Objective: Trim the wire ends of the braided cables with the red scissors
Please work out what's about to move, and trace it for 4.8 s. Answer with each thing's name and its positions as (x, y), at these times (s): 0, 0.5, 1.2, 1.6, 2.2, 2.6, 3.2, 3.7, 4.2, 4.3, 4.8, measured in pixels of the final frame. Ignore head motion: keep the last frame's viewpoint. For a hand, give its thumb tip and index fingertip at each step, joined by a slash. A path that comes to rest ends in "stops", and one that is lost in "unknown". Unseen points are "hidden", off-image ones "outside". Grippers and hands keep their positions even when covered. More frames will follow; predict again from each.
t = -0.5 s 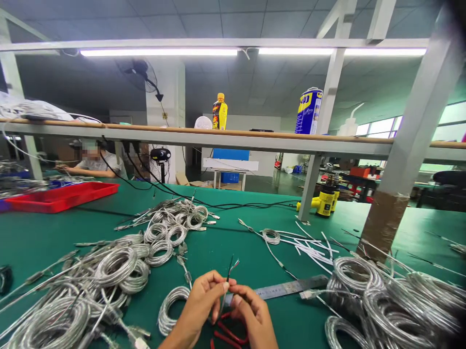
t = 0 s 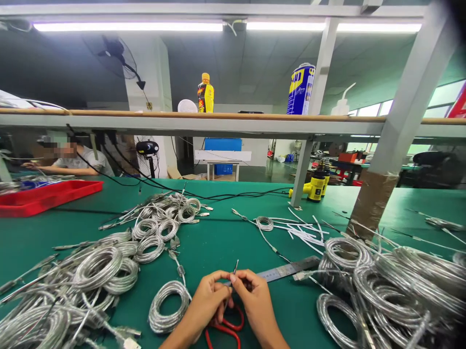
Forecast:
left hand: (236, 282)/(235, 285) (233, 276)/(232, 286) (224, 268)/(228, 270) (223, 267)/(228, 266) (229, 272)/(230, 275) (232, 276)/(234, 283) (233, 278)/(232, 288) (229, 272)/(230, 277) (224, 267)/(228, 268) (223, 266)/(226, 266) (223, 265)/(226, 263)
right hand: (234, 273)/(231, 281) (233, 277)/(229, 277) (216, 292)/(215, 300) (218, 291)/(216, 300) (232, 279)/(229, 274) (233, 273)/(229, 276) (233, 276)/(231, 283) (230, 275)/(228, 276) (220, 289)/(219, 291) (218, 291)/(220, 293) (217, 297)/(218, 298)

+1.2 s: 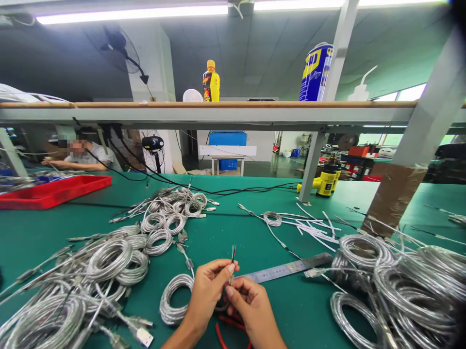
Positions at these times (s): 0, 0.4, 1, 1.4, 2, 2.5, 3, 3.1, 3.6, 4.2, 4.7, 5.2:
red-handled scissors: (230, 324) (230, 324) (230, 324) (230, 324) (230, 324) (230, 324) (230, 324) (230, 324) (230, 324) (230, 324) (227, 325) (247, 284)
left hand: (233, 263)/(237, 265) (232, 262)/(237, 261) (239, 267)/(240, 270) (242, 271)/(244, 278) (244, 274)/(242, 283) (239, 267)/(240, 272) (233, 262)/(238, 263) (233, 262)/(236, 261) (233, 260)/(236, 259) (233, 262)/(237, 263) (230, 259)/(234, 263) (233, 263)/(235, 267)
right hand: (227, 287)/(226, 295) (228, 286)/(226, 294) (243, 274)/(238, 269) (243, 269)/(238, 271) (243, 272)/(241, 278) (240, 270)/(238, 271) (230, 284)/(229, 286) (228, 287)/(230, 288) (227, 293)/(228, 293) (226, 293)/(226, 290) (241, 326)/(229, 314) (244, 278)/(244, 286)

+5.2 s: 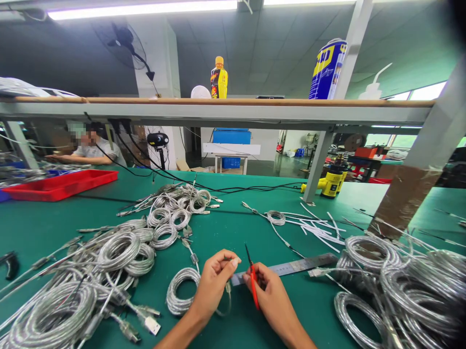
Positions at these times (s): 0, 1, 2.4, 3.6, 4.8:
red-handled scissors: (253, 279) (267, 279) (251, 292) (256, 293) (264, 302)
left hand: (239, 258)/(240, 263) (248, 272)/(249, 280) (246, 263)/(247, 270) (238, 258)/(238, 263) (233, 254)/(237, 258)
right hand: (249, 274)/(249, 281) (248, 266)/(249, 271) (233, 284)/(234, 287) (244, 282)/(259, 295) (262, 293)/(270, 299)

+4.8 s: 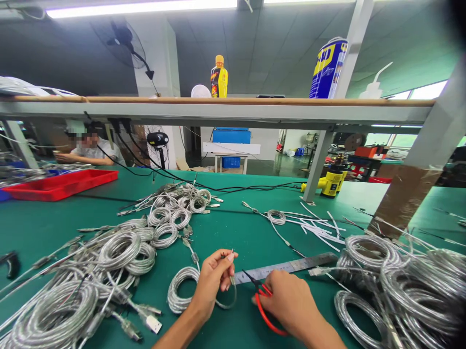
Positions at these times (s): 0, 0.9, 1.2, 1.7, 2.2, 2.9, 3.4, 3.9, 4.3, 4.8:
red-handled scissors: (265, 301) (286, 308) stops
left hand: (234, 253)/(237, 257) (246, 270)/(245, 277) (245, 269)/(242, 277) (247, 270)/(242, 279) (244, 265)/(243, 275) (238, 257)/(241, 260) (234, 255)/(238, 257) (235, 257)/(238, 258) (233, 253)/(240, 256) (236, 259)/(235, 269)
right hand: (263, 291)/(270, 298) (246, 268)/(242, 266) (243, 260)/(239, 263) (244, 262)/(243, 267) (246, 258)/(242, 262) (232, 275)/(235, 275) (228, 282)/(230, 281) (226, 284)/(228, 283) (230, 279)/(236, 282) (225, 292)/(227, 291)

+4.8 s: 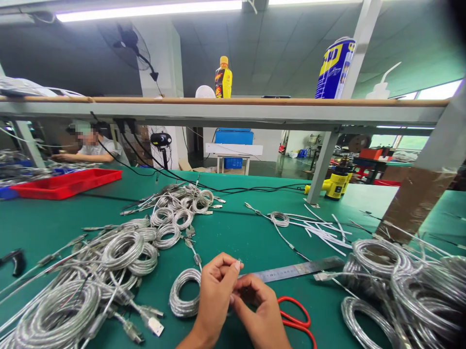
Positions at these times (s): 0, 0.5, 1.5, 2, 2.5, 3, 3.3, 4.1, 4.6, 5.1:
red-handled scissors: (293, 320) (293, 320) (281, 315) (266, 284) (263, 296) (262, 296) (262, 293) (292, 330) stops
steel ruler: (294, 270) (294, 270) (294, 270) (294, 270) (294, 270) (294, 270) (294, 270) (301, 273) (291, 249) (311, 260)
left hand: (241, 262)/(239, 272) (246, 265)/(244, 276) (245, 263)/(250, 275) (245, 265)/(248, 278) (242, 262)/(245, 275) (242, 263)/(245, 274) (242, 263)/(246, 274) (250, 282)/(250, 293) (264, 320)/(262, 332) (249, 274)/(248, 286)
right hand: (229, 296)/(231, 295) (231, 296)/(233, 296) (297, 314)/(280, 301) (257, 278)/(265, 284) (247, 285)/(262, 298) (247, 284)/(266, 300) (251, 282)/(266, 300) (261, 282)/(259, 271) (250, 222)/(249, 241) (263, 248)/(270, 268)

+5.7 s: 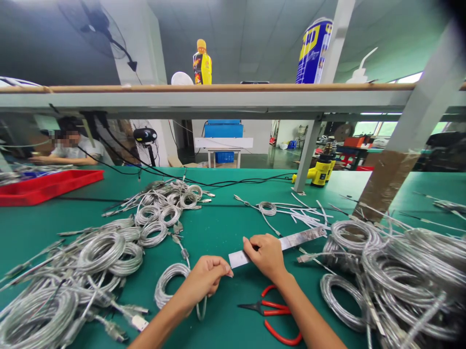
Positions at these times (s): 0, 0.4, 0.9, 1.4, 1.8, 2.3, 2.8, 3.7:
steel ruler: (280, 244) (280, 245) (280, 246) (280, 247) (279, 247) (279, 247) (279, 257) (281, 257)
left hand: (231, 264)/(230, 276) (231, 263)/(230, 275) (230, 260)/(233, 273) (234, 262)/(234, 270) (232, 263)/(232, 273) (232, 264)/(232, 275) (215, 234)/(219, 244) unknown

